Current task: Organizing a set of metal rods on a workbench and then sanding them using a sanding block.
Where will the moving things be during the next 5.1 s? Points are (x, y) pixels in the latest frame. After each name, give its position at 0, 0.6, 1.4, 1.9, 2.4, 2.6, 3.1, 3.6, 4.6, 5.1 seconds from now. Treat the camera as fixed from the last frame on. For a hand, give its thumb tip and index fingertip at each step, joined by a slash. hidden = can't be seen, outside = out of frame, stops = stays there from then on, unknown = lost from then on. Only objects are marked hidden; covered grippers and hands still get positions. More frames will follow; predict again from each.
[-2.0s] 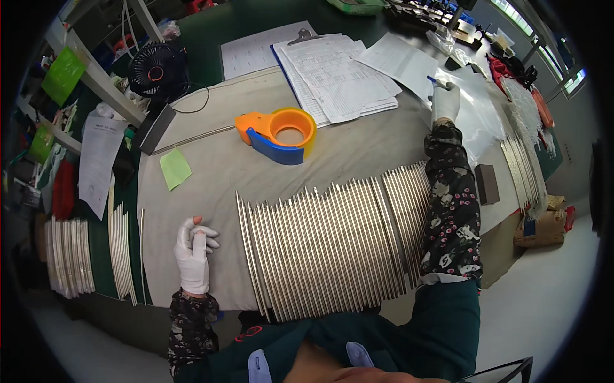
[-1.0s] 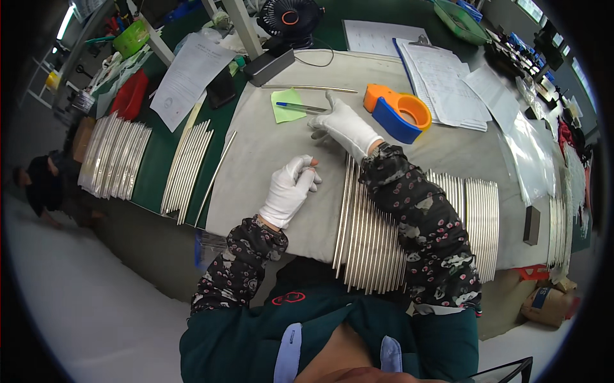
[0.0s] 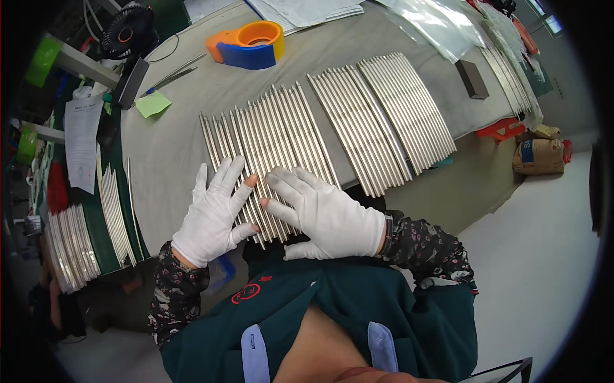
set of shiny metal rods: (307, 146) (334, 148) (339, 149) (344, 143) (344, 142) (343, 142) (348, 142) (345, 142) (336, 147) (337, 143)
left hand: (262, 229)/(257, 176) (351, 153)/(366, 111) (373, 140)/(386, 102) (391, 130)/(402, 97) unknown
right hand: (288, 255)/(267, 200) (405, 121)/(412, 91) (431, 126)/(426, 109) (438, 121)/(431, 110) stops

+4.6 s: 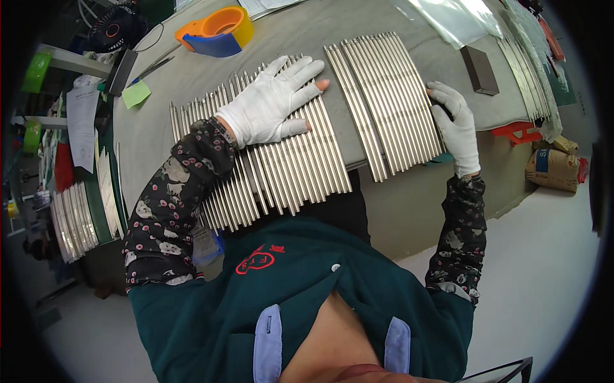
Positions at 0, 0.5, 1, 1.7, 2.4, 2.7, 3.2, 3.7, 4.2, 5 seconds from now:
set of shiny metal rods: (312, 132) (314, 128) (313, 128) (304, 129) (301, 134) (284, 138) (298, 131) (302, 131) (299, 132) (295, 132)
left hand: (310, 128)/(329, 79) (312, 70)/(316, 37) (314, 85)/(322, 47) (287, 91)/(299, 52) (289, 122)/(304, 77) (242, 147)/(267, 88) (273, 149)/(291, 94) (233, 102)/(238, 68) (265, 145)/(277, 99) (276, 118)/(279, 77)
right hand: (436, 108)/(430, 91) (374, 234)/(368, 226) (330, 243)/(322, 230) (326, 225)/(319, 211) (301, 241)/(288, 226) (288, 254)/(279, 243) (276, 256)/(262, 245) (263, 248)/(239, 222) (280, 245)/(264, 227) (254, 246)/(230, 220)

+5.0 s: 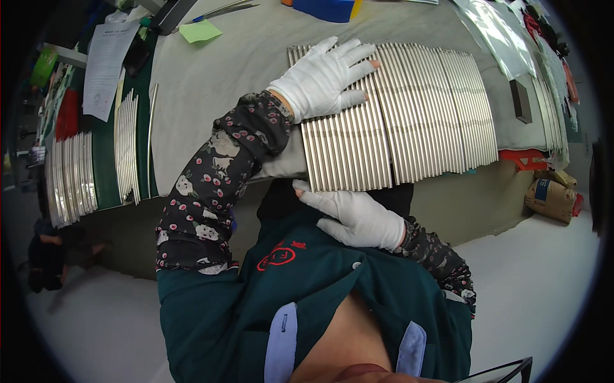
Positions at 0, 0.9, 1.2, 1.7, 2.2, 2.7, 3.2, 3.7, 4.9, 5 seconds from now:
dark brown sanding block: (521, 101) (521, 101) (521, 101) (516, 97) (524, 96) (465, 130) (414, 173) (413, 182) (439, 193) (435, 194)
left hand: (365, 98)/(374, 59) (360, 110)/(377, 75) (360, 113)/(380, 77) (359, 131)/(379, 93) (360, 131)/(377, 94) (362, 128)/(382, 91) (360, 129)/(381, 93) (364, 128)/(380, 92) (385, 127)/(408, 88) (383, 132)/(405, 94)
right hand: (319, 226)/(297, 194) (371, 232)/(356, 208) (491, 134)/(492, 109) (500, 100)/(521, 98) (515, 101)/(532, 98) (453, 147)/(480, 121) (396, 193)/(412, 156) (397, 208)/(412, 170) (423, 217)/(442, 182) (418, 218)/(436, 182)

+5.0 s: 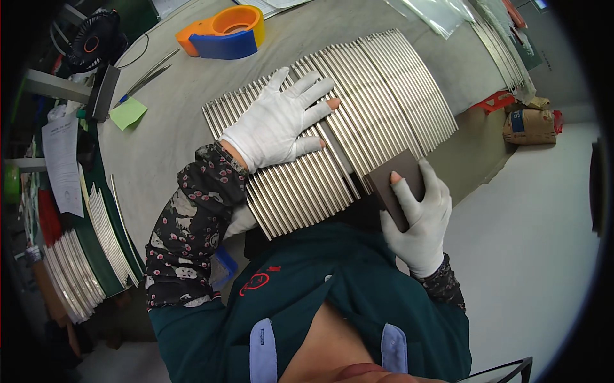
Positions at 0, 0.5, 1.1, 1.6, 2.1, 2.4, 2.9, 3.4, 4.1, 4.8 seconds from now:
dark brown sanding block: (398, 187) (375, 163) (408, 193) (398, 184) (414, 186) (389, 155) (423, 203) (420, 193) (411, 177) (405, 176)
left hand: (326, 146)/(336, 98) (320, 146)/(328, 99) (328, 147)/(336, 98) (330, 148)/(341, 99) (331, 148)/(341, 98) (331, 148)/(341, 99) (330, 143)/(341, 97) (342, 139)/(355, 95) unknown
right hand: (391, 213)/(394, 176) (370, 189)/(370, 152) (398, 219)/(402, 183) (385, 201)/(386, 167) (400, 211)/(406, 176) (379, 181)/(382, 147) (411, 226)/(416, 194) (406, 221)/(412, 185) (398, 202)/(400, 168) (391, 193)/(393, 160)

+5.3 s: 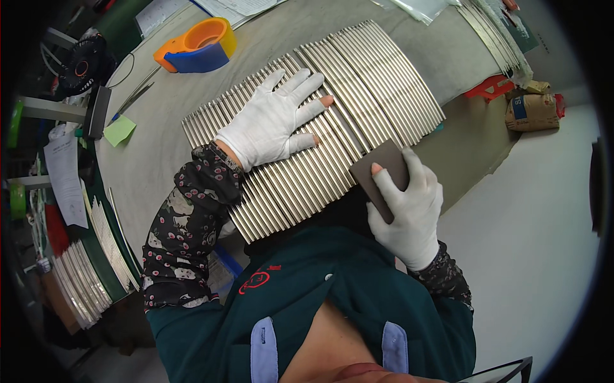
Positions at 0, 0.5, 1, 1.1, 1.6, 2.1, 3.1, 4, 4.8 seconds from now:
dark brown sanding block: (381, 176) (361, 144) (417, 190) (419, 188) (415, 182) (420, 166) (445, 147) (460, 151) (438, 51)
set of shiny metal rods: (317, 124) (315, 125) (318, 124) (318, 124) (325, 123) (332, 122) (328, 120) (324, 125) (326, 127)
left hand: (322, 145)/(331, 95) (323, 144)/(333, 94) (352, 123)/(360, 78) (351, 123)/(358, 80) unknown
right hand: (377, 202)/(378, 164) (362, 179)/(360, 142) (408, 216)/(414, 181) (409, 215)/(414, 180) (406, 209)/(410, 174) (407, 194)/(414, 162) (437, 172)/(441, 142) (450, 172)/(459, 141) (430, 60)/(446, 40)

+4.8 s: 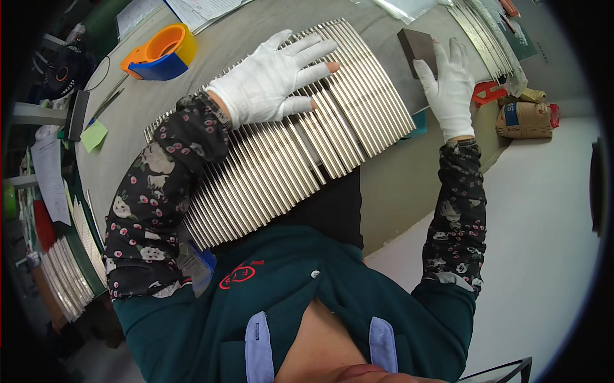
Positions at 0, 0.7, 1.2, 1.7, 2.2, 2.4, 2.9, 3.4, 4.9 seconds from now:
set of shiny metal rods: (286, 134) (280, 135) (266, 137) (291, 123) (268, 136) (273, 136) (242, 148) (231, 169) (227, 171)
left hand: (317, 108)/(336, 63) (310, 99)/(326, 61) (226, 163)/(234, 104) (275, 124)/(275, 77) (199, 176)/(188, 120) (224, 219)/(215, 166) (191, 183)/(173, 134) (192, 143)/(175, 112) (265, 202)/(309, 211)
right hand: (410, 63)/(431, 42) (354, 108)/(359, 62) (361, 103)/(364, 60) (327, 134)/(324, 79) (298, 171)/(278, 117) (293, 167)/(273, 113) (215, 213)/(188, 175) (203, 147)/(195, 99) (277, 241)/(264, 228)

